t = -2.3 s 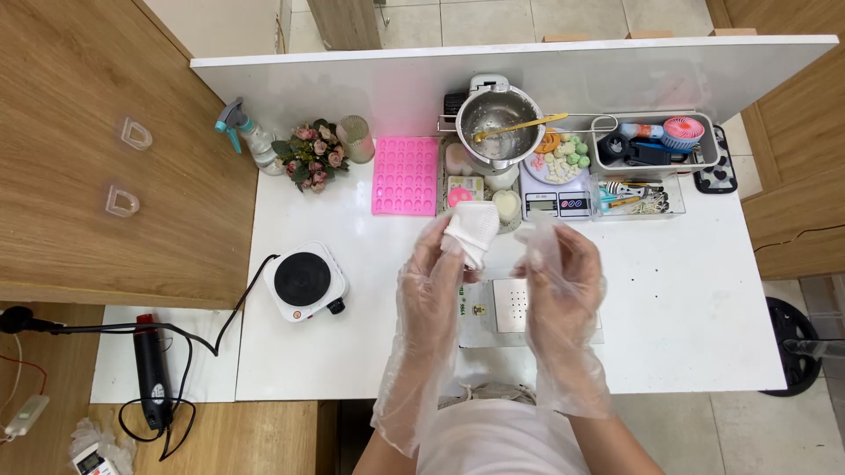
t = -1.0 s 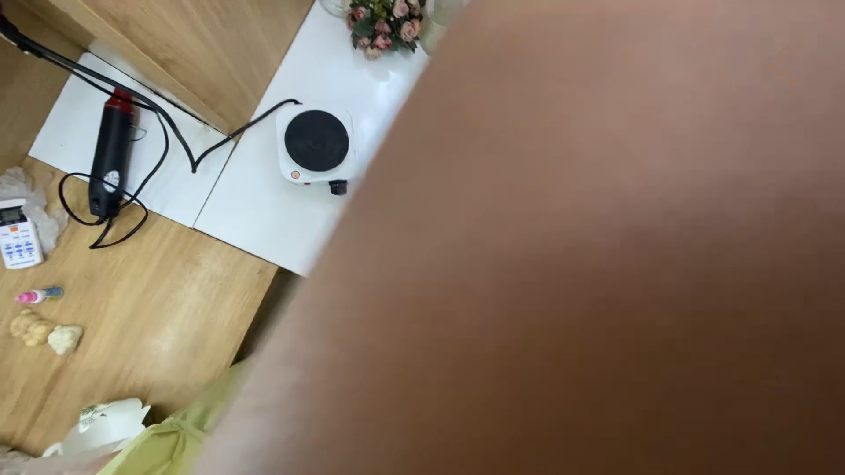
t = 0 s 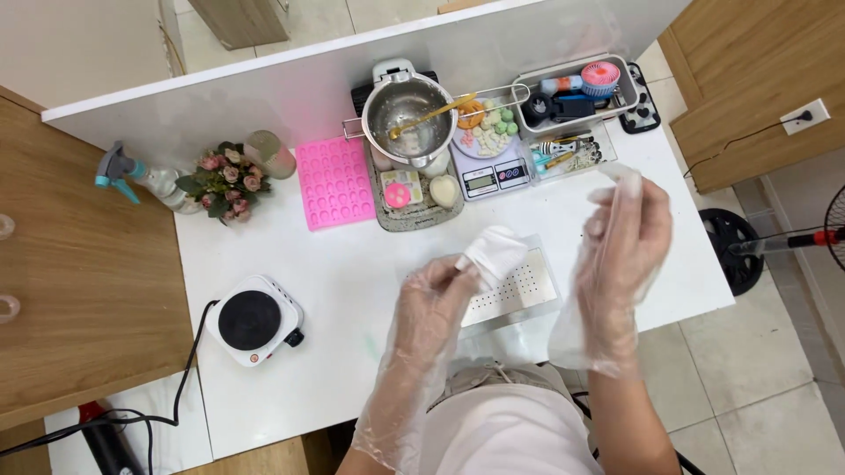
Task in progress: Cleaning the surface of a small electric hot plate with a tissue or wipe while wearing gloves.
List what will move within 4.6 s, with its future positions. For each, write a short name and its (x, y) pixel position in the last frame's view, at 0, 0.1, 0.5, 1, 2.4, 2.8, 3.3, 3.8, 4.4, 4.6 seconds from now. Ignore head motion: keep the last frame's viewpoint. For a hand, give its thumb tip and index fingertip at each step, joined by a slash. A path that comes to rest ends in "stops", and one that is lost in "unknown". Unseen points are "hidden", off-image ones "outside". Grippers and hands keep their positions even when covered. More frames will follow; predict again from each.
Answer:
white folded wipe: (495, 255) (474, 245) (468, 239) (451, 235) (472, 225) (461, 228) (461, 258) (470, 270) (526, 398) (501, 391)
left hand: (481, 277)/(488, 266) (462, 267)/(468, 255) (458, 266)/(459, 254) (433, 252)/(445, 243) (448, 242)/(464, 236) (459, 254)/(460, 230) (444, 256)/(464, 254) (455, 270)/(481, 266) (498, 417)/(529, 387) (494, 438)/(509, 354)
right hand: (631, 185)/(623, 177) (567, 244)/(575, 233) (475, 276)/(487, 249) (484, 257)/(479, 256) (492, 250)/(498, 255) (483, 245)/(497, 261) (480, 273)/(504, 279) (485, 300)/(510, 293) (535, 413)/(546, 380) (546, 399)/(548, 390)

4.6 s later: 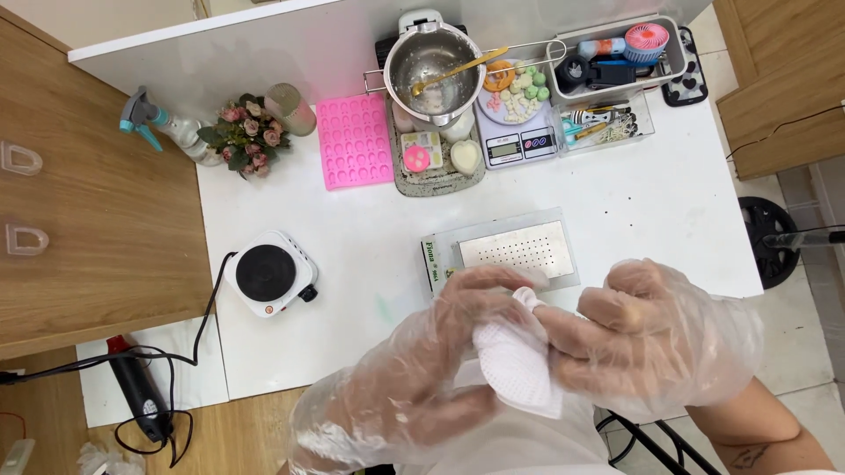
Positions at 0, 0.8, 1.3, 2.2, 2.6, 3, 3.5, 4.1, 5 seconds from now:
white folded wipe: (516, 359) (481, 277) (456, 251) (454, 213) (471, 224) (443, 228) (446, 262) (441, 247) (441, 231)
left hand: (506, 405)/(529, 323) (471, 273)/(483, 235) (435, 242)/(442, 222) (449, 254)/(414, 187) (459, 255)/(449, 202) (426, 243)/(416, 196) (429, 236)/(456, 230) (460, 256)/(444, 224) (442, 242)/(417, 200)
right hand: (562, 370)/(565, 361) (537, 298)/(518, 300) (505, 287)/(502, 275) (486, 243)/(494, 169) (490, 241)/(492, 182) (508, 187)/(479, 176) (489, 259)/(484, 242) (469, 230)/(469, 224) (464, 256)/(474, 229)

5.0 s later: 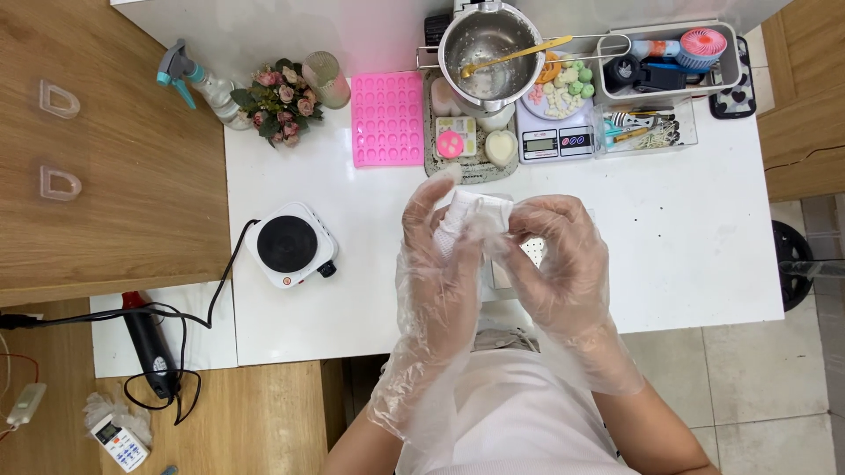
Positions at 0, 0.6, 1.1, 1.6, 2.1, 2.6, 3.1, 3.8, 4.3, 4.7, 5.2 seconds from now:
white folded wipe: (474, 218) (469, 208) (481, 211) (499, 236) (503, 249) (508, 263) (459, 222) (467, 172) (507, 198) (506, 241) (525, 273)
left hand: (475, 230)/(453, 183) (470, 217)/(468, 181) (468, 225)/(475, 187) (514, 242)/(490, 182) (503, 247)/(491, 226) (500, 256)/(514, 232) (436, 202)/(457, 191) (434, 170)/(452, 161) (481, 186)/(483, 181) (504, 229)/(502, 219) (503, 265)/(503, 270)
right hand: (493, 246)/(508, 220) (492, 234)/(509, 206) (497, 233)/(504, 204) (502, 250)/(503, 215) (496, 255)/(531, 254) (501, 267)/(536, 268) (580, 188)/(545, 222) (578, 185)/(552, 205) (520, 283)/(503, 243) (525, 312)/(513, 268) (519, 254)/(505, 281)

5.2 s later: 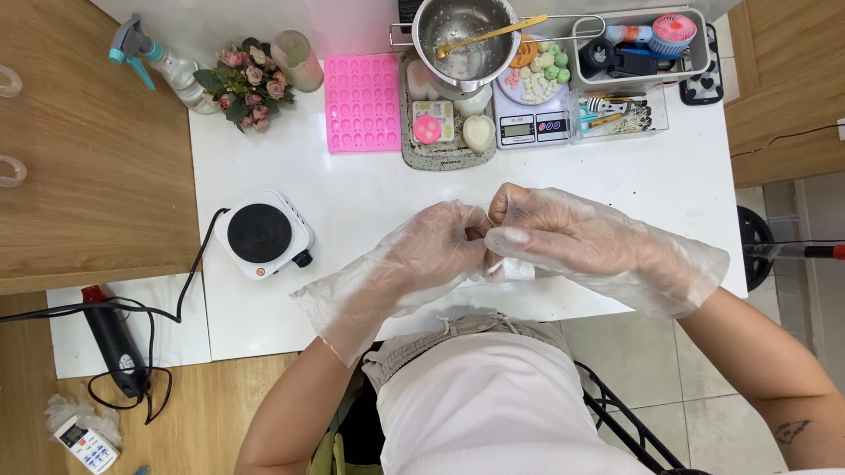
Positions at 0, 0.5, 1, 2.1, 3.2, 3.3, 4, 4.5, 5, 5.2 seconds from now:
white folded wipe: (512, 264) (522, 263) (488, 223) (506, 260) (360, 239) (350, 240) (341, 245) (331, 240) (323, 244) (318, 238)
left hand: (489, 256)/(490, 261) (496, 257)/(494, 261) (468, 226)/(472, 223) (509, 256)/(493, 244) (295, 279)/(319, 283) (293, 266)/(316, 265) (300, 268)/(303, 265) (299, 268)/(304, 264) (302, 269)/(310, 265) (294, 267)/(302, 262)
right hand: (507, 245)/(492, 272) (512, 219)/(492, 249) (512, 224)/(500, 183) (513, 269)/(522, 231) (372, 236)/(382, 250) (360, 240)/(370, 251) (354, 247)/(361, 251) (338, 242)/(345, 248) (321, 240)/(330, 247) (319, 243)/(329, 238)

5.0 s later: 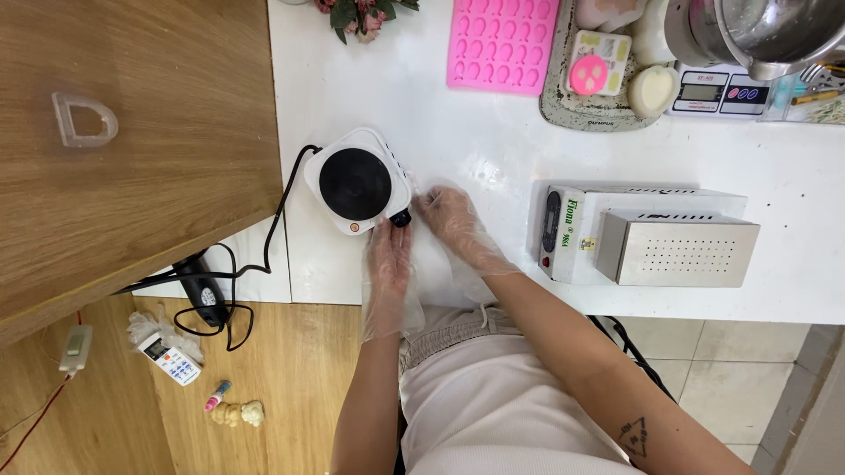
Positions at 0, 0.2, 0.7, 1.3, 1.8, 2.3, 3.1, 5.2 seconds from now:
white folded wipe: (416, 199) (415, 194) (407, 183) (406, 181) (401, 182) (399, 145) (363, 114) hidden
left hand: (381, 220)/(386, 212) (378, 220)/(379, 209) (316, 225)/(306, 215) (315, 218)/(321, 203) (320, 215)/(326, 201) (291, 225)/(281, 219) (279, 179)/(301, 178) (742, 360)/(710, 335)
right hand: (415, 195)/(422, 203) (417, 201)/(425, 194) (402, 187)/(397, 173) (401, 195)/(405, 182) (387, 185)/(395, 184) (395, 149)/(399, 135) (362, 107)/(365, 127) (666, 178)/(615, 173)

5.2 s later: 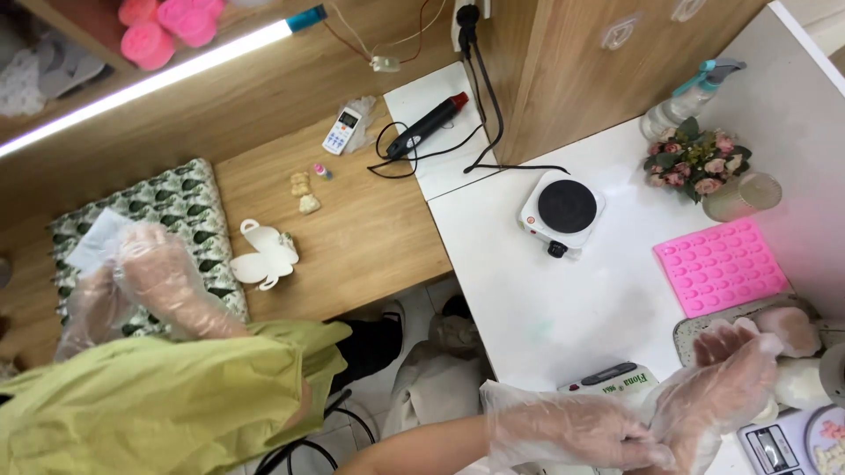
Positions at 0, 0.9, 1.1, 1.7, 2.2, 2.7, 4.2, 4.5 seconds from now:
right hand: (752, 337)/(715, 320) (626, 383)/(632, 358) (589, 397)/(596, 377) (446, 404)/(443, 377) (499, 412)/(498, 389) (486, 419)/(484, 406) (458, 297)/(465, 302) (461, 309)/(461, 308)

